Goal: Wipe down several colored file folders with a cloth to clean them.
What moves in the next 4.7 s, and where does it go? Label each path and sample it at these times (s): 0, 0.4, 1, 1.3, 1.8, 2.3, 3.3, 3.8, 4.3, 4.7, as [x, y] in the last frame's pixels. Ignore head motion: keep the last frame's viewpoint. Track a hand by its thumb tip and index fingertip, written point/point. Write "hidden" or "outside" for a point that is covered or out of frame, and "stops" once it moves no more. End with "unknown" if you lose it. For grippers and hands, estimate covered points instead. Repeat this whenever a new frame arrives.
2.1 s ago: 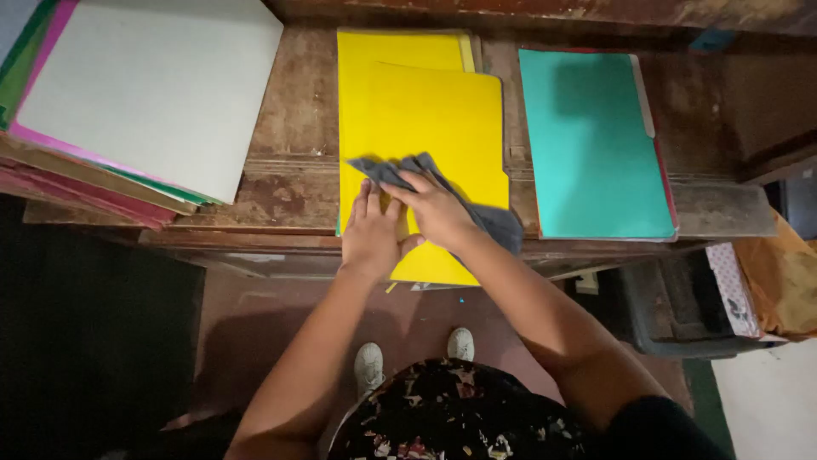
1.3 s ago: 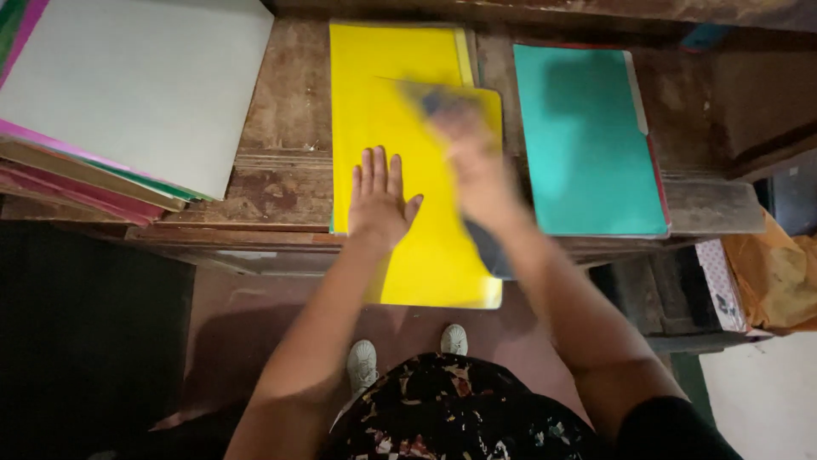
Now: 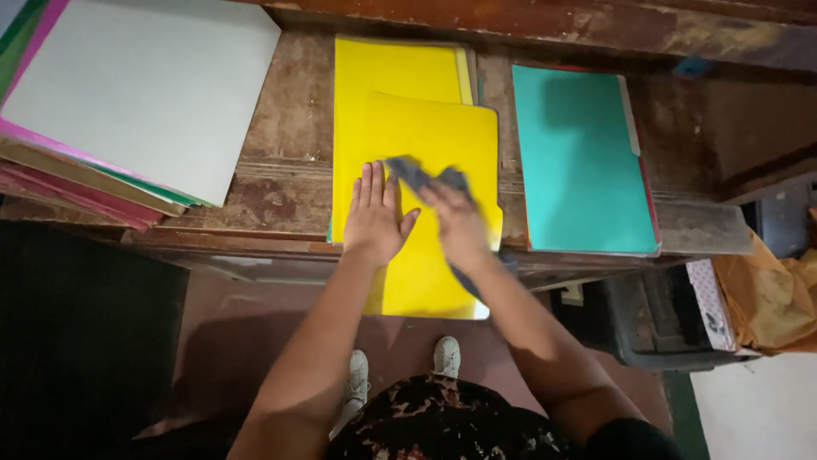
gray cloth: [440, 189] [453, 221] [436, 215] [453, 211] [467, 217] [482, 258] [483, 228] [514, 263] [418, 197] [443, 122]
yellow file folder: [430, 204] [429, 204] [422, 185] [420, 186] [425, 193] [423, 192] [470, 152] [429, 198] [419, 178] [417, 193]
left hand: [417, 209]/[391, 178] [413, 207]/[394, 174] [404, 201]/[388, 168] [387, 223]/[393, 200] [365, 238]/[395, 202] [429, 238]/[413, 194] [463, 166]/[467, 161] [370, 230]/[359, 204] [390, 218]/[376, 178] [396, 213]/[381, 181]
right hand: [441, 210]/[420, 188] [443, 249]/[423, 215] [447, 243]/[423, 219] [449, 234]/[435, 212] [490, 239]/[473, 217] [509, 267]/[498, 253] [467, 235]/[471, 201] [515, 226]/[516, 227] [393, 227]/[379, 202] [432, 148]/[432, 127]

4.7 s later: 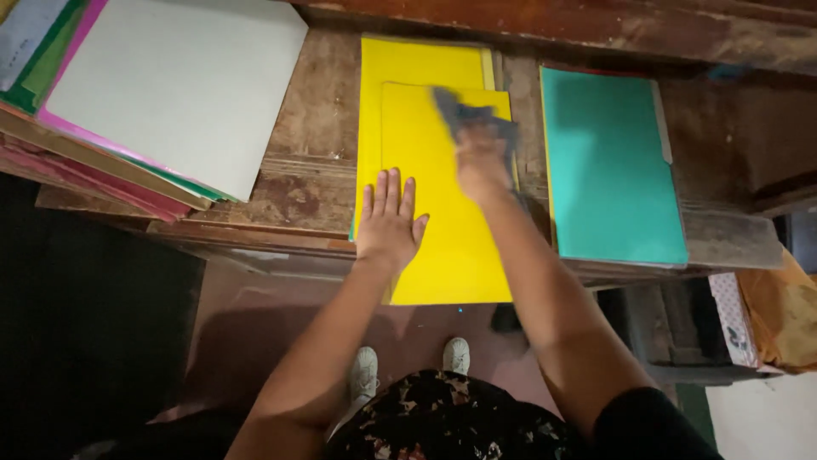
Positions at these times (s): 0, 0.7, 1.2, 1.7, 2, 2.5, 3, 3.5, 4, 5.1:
gray cloth: [475, 123] [443, 106] [418, 123] [484, 175] [482, 186] [458, 212] [452, 238] [455, 256] [446, 241] [471, 327]
yellow file folder: [447, 194] [447, 196] [450, 199] [446, 194] [449, 198] [449, 195] [447, 196] [449, 195] [447, 187] [492, 194]
left hand: [425, 213]/[410, 180] [425, 218]/[411, 184] [423, 216]/[406, 184] [422, 214]/[405, 182] [423, 213]/[409, 179] [418, 215]/[409, 177] [419, 212]/[408, 177] [421, 211]/[415, 178] [417, 205]/[405, 177] [479, 202]/[486, 185]
right hand: [462, 149]/[463, 127] [432, 129]/[426, 109] [413, 148]/[402, 135] [465, 198]/[459, 176] [483, 221]/[475, 193] [466, 244]/[450, 216] [471, 269]/[452, 247] [448, 282]/[426, 273] [451, 263]/[424, 260] [500, 222]/[498, 192]

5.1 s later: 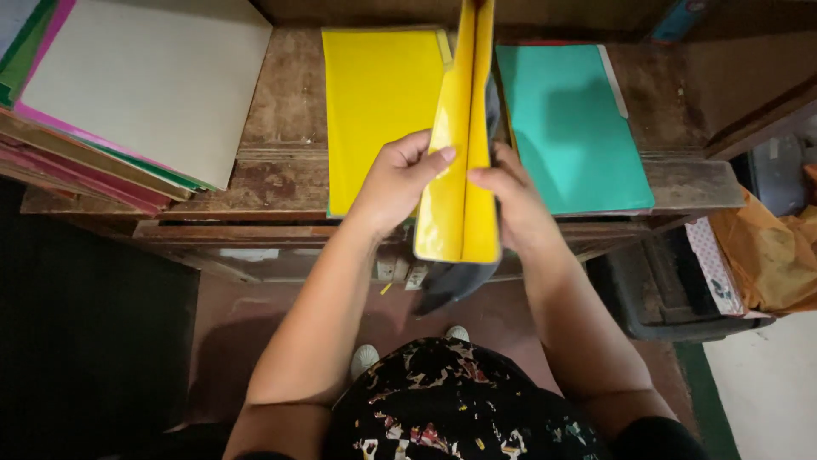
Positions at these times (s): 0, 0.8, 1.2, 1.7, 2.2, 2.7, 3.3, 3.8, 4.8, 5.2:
gray cloth: [457, 279] [618, 229] [531, 194] [515, 157] [506, 170] [449, 127] [411, 161] [456, 179] [395, 190] [449, 198]
yellow file folder: [462, 147] [427, 148] [425, 146] [429, 151] [426, 148] [419, 146] [426, 141] [430, 140] [434, 132] [424, 118]
left hand: [450, 154]/[455, 140] [290, 179]/[287, 150] [443, 196]/[434, 159] [447, 200]/[434, 167] [448, 197]/[433, 165] [441, 198]/[426, 170] [429, 206]/[417, 201] [434, 206]/[427, 182] [401, 229]/[397, 234] [391, 233]/[383, 230]
right hand: [472, 172]/[468, 149] [632, 203]/[632, 204] [542, 155]/[548, 122] [499, 153]/[494, 129] [493, 128]/[492, 118] [429, 125]/[421, 111] [358, 171]/[323, 169] [438, 203]/[423, 165] [401, 207]/[374, 195] [466, 152]/[451, 128]

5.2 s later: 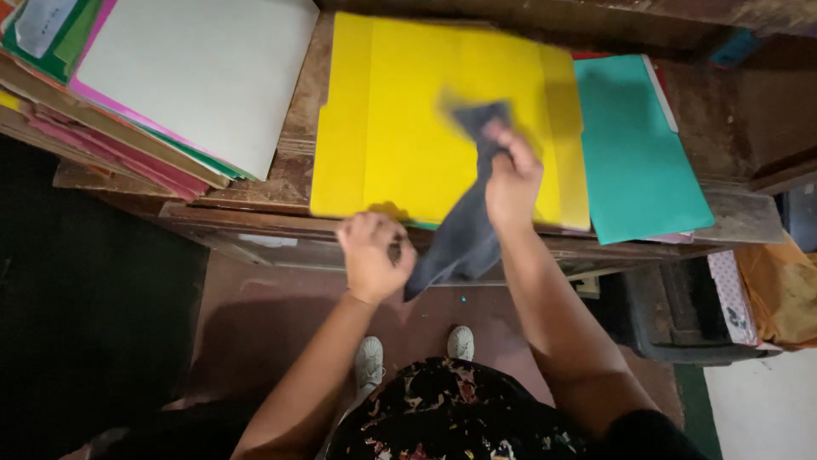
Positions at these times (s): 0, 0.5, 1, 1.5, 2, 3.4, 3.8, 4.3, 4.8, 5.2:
gray cloth: [470, 211] [434, 197] [432, 234] [460, 225] [507, 238] [504, 223] [565, 257] [643, 245] [634, 240] [588, 230]
yellow file folder: [453, 125] [453, 114] [452, 111] [504, 137] [501, 116] [478, 131] [485, 130] [601, 132] [612, 154] [615, 154]
left hand: [406, 240]/[399, 237] [371, 204]/[347, 188] [341, 182]/[289, 161] [418, 154]/[429, 131] [493, 202]/[511, 189] [425, 168]/[404, 151] [408, 152]/[406, 116] [522, 178]/[513, 135] [549, 217]/[557, 174] [534, 232]/[542, 201]
right hand: [493, 165]/[480, 138] [437, 201]/[412, 183] [447, 219]/[421, 218] [488, 194]/[485, 170] [541, 192]/[545, 170] [505, 228]/[527, 203] [557, 222]/[579, 182] [655, 221]/[675, 204] [632, 220]/[680, 193] [599, 225]/[602, 198]

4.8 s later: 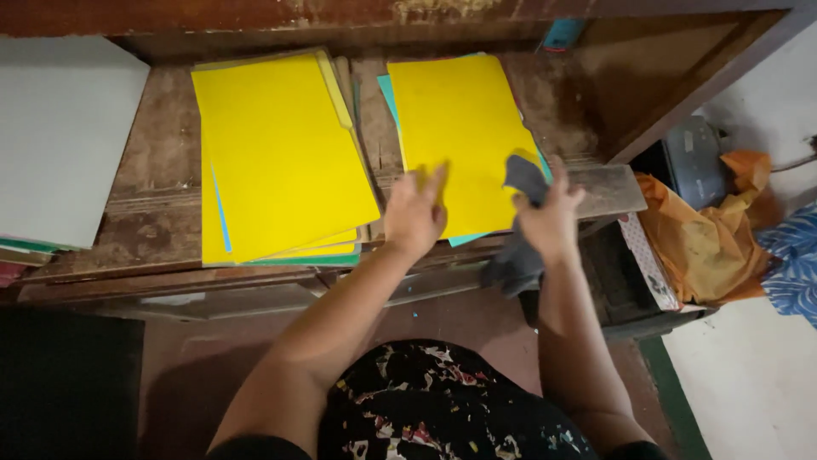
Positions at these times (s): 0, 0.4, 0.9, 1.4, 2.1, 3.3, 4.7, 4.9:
gray cloth: [523, 217] [490, 218] [412, 252] [427, 244] [385, 179] [340, 162] [387, 164] [382, 201]
yellow folder with plastic cover: [283, 153] [283, 153] [296, 165] [309, 193] [305, 184] [324, 201] [334, 198] [337, 197]
left hand: [438, 211]/[436, 172] [431, 229]/[434, 199] [332, 267]/[342, 226] [342, 291]/[355, 274] [332, 233]/[316, 205] [343, 261]/[331, 212] [349, 263]/[329, 221] [349, 262]/[329, 225]
right hand: [516, 200]/[550, 167] [498, 211]/[494, 187] [406, 209]/[400, 184] [434, 176]/[417, 150] [342, 183]/[339, 157] [347, 186]/[327, 177] [358, 172]/[344, 154] [340, 204]/[319, 187]

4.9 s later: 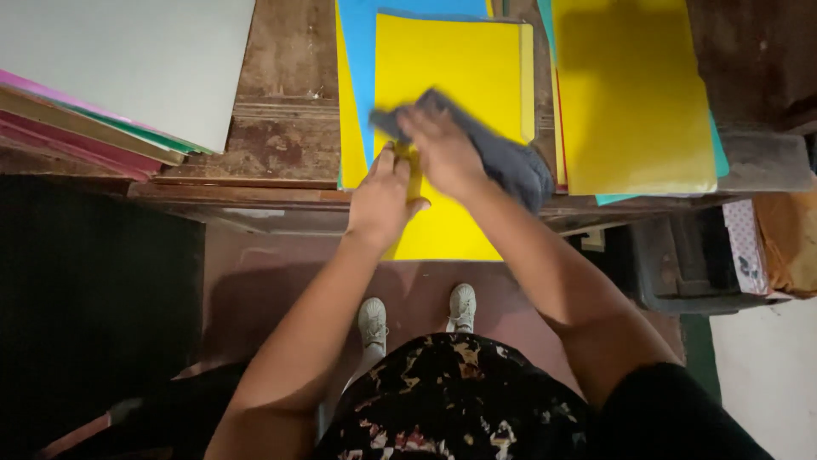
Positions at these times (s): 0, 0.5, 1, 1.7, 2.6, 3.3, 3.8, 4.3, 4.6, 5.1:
gray cloth: [472, 143] [504, 134] [493, 165] [502, 232] [510, 241] [471, 145] [463, 146] [457, 145] [465, 112] [489, 144]
yellow folder with plastic cover: [449, 138] [452, 133] [456, 115] [465, 105] [431, 137] [444, 171] [445, 172] [446, 168] stops
left hand: [423, 206]/[407, 160] [416, 253]/[422, 181] [426, 230]/[420, 165] [456, 201]/[456, 163] [393, 176]/[357, 131] [402, 209]/[387, 163] stops
right hand: [424, 138]/[403, 114] [488, 136]/[474, 115] [476, 181]/[462, 158] [574, 179]/[538, 169] [484, 223]/[486, 192] [446, 155]/[429, 125] [416, 141]/[401, 122] [383, 127]/[372, 105] [410, 100]/[395, 68] [449, 143]/[426, 109]

